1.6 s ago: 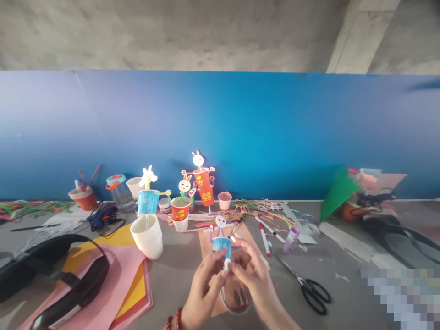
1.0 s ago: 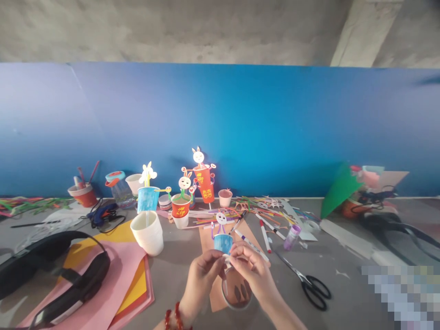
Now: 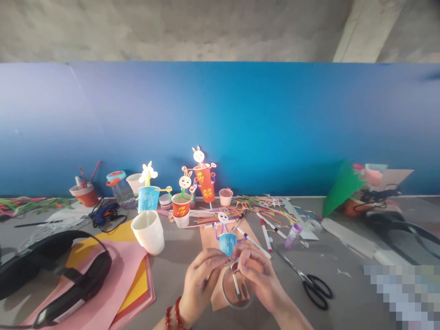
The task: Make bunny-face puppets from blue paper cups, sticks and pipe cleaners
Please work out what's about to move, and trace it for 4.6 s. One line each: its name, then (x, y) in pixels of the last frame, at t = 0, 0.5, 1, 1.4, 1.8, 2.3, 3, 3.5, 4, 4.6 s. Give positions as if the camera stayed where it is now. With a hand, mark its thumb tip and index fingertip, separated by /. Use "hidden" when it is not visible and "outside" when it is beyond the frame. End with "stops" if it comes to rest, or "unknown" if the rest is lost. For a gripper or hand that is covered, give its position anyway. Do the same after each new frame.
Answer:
blue cup bunny puppet with purple pipe-cleaner arms: (228, 243) (228, 243) (228, 243) (228, 243) (228, 243) (228, 243) (237, 247) (248, 268) (251, 275) (264, 271)
left hand: (221, 266)/(231, 264) (225, 264)/(229, 268) (228, 261)/(232, 266) (228, 260)/(231, 265) (229, 259)/(227, 263) (229, 262)/(231, 269) (235, 243)/(216, 222) (233, 259)/(212, 223) (217, 236)/(217, 236) (223, 233)/(223, 235)
right hand: (241, 264)/(243, 271) (235, 267)/(236, 272) (232, 258)/(233, 265) (232, 259)/(231, 264) (236, 263)/(226, 262) (231, 261)/(233, 268) (247, 248)/(244, 247) (239, 251)/(233, 245) (239, 261)/(232, 238) (247, 260)/(238, 244)

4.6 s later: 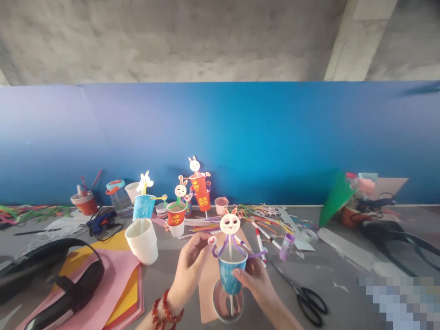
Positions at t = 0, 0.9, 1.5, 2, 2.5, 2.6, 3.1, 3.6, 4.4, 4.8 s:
left hand: (213, 242)/(213, 244) (214, 250)/(215, 254) (217, 247)/(217, 248) (223, 252)/(219, 253) (220, 249)/(218, 250) (219, 247)/(217, 250) (219, 255)/(216, 250) (212, 252)/(210, 255) (220, 265)/(218, 252) (225, 269)/(223, 244)

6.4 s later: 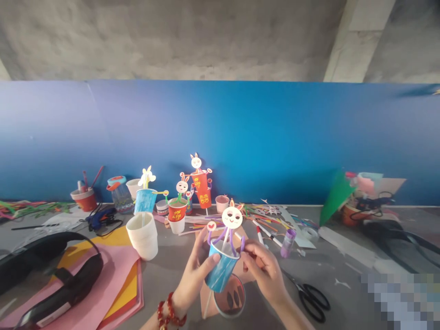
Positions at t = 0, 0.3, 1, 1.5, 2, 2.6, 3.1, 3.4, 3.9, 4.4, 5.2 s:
blue cup bunny puppet with purple pipe-cleaner arms: (221, 268) (223, 267) (224, 268) (221, 261) (206, 277) (205, 270) (208, 277) (207, 277) (221, 250) stops
small white paper circle with a red heart: hidden hidden hidden hidden (245, 243) (243, 245) (241, 247) (236, 251) (230, 258) (227, 259) (227, 261)
left hand: (216, 252)/(208, 225) (215, 253)/(207, 227) (216, 254)/(206, 226) (214, 244)/(203, 220) (203, 258)/(192, 238) (199, 259)/(190, 237) (207, 259)/(191, 241) (200, 256)/(189, 239) (225, 258)/(226, 266) (223, 260)/(222, 272) (223, 262)/(224, 273)
right hand: (243, 252)/(240, 259) (245, 252)/(241, 256) (243, 254)/(237, 250) (249, 248)/(243, 241) (245, 241)/(244, 235) (243, 244)/(243, 247) (239, 248)/(239, 252) (235, 250)/(237, 250) (233, 256)/(235, 257) (233, 261)/(228, 264) (234, 264)/(224, 265)

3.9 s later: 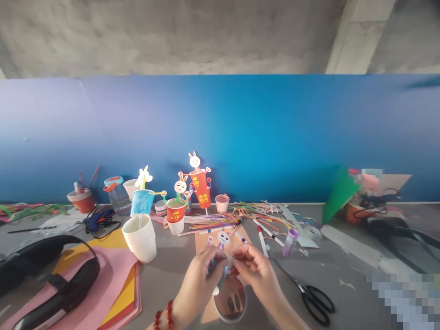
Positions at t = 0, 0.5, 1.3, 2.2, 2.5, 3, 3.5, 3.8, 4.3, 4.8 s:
left hand: (225, 261)/(226, 269) (223, 263)/(222, 275) (223, 265)/(224, 276) (224, 265)/(224, 277) (224, 266)/(225, 277) (222, 267)/(224, 278) (223, 269)/(225, 279) (223, 271)/(227, 280) (222, 272)/(227, 280) (220, 263)/(220, 275)
right hand: (233, 259)/(235, 259) (233, 263)/(228, 266) (234, 266)/(224, 268) (234, 266)/(226, 269) (233, 268)/(226, 275) (234, 268)/(228, 274) (236, 271)/(231, 277) (236, 270)/(232, 280) (236, 272)/(231, 278) (253, 249)/(250, 250)

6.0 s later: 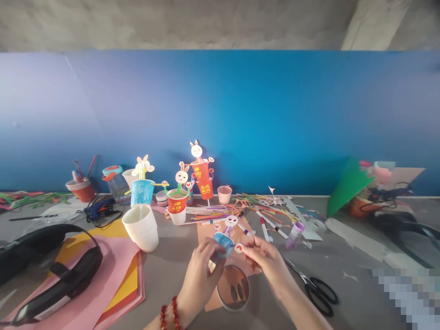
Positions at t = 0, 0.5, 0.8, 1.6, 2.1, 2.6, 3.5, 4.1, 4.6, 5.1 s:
blue cup bunny puppet with purple pipe-cleaner arms: (223, 244) (223, 244) (223, 244) (223, 244) (224, 245) (235, 253) (226, 284) (231, 288) (225, 285) (223, 279)
small white paper circle with a red heart: (239, 247) (232, 258) (230, 259) (228, 251) (242, 242) (252, 247) (238, 256) (244, 252) (241, 253) (240, 259)
left hand: (220, 259)/(225, 258) (223, 254)/(226, 256) (224, 259)/(225, 264) (224, 254)/(224, 263) (217, 250)/(213, 235) (228, 259)/(218, 236) (222, 260)/(229, 249) (230, 274)/(239, 266) (231, 266)/(233, 274) (233, 266)/(232, 275)
right hand: (240, 245)/(243, 251) (235, 259)/(239, 263) (237, 262)/(237, 265) (230, 251)/(234, 262) (244, 242)/(246, 248) (255, 247)/(260, 257) (241, 257)/(246, 260) (246, 254)/(253, 261) (244, 256)/(249, 260) (240, 256)/(247, 263)

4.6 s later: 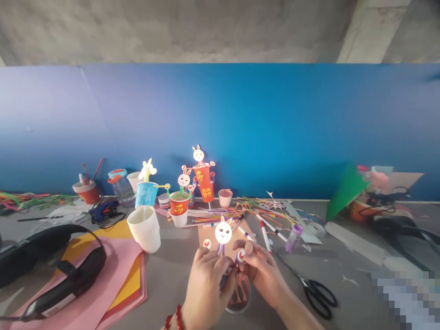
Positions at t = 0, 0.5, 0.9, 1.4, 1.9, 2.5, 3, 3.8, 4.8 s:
right hand: (244, 256)/(249, 261) (240, 256)/(248, 264) (240, 256)/(247, 264) (239, 255)/(247, 264) (236, 255)/(240, 263) (239, 253)/(243, 258) (237, 256)/(244, 262) (244, 252)/(248, 255) (235, 254)/(236, 260)

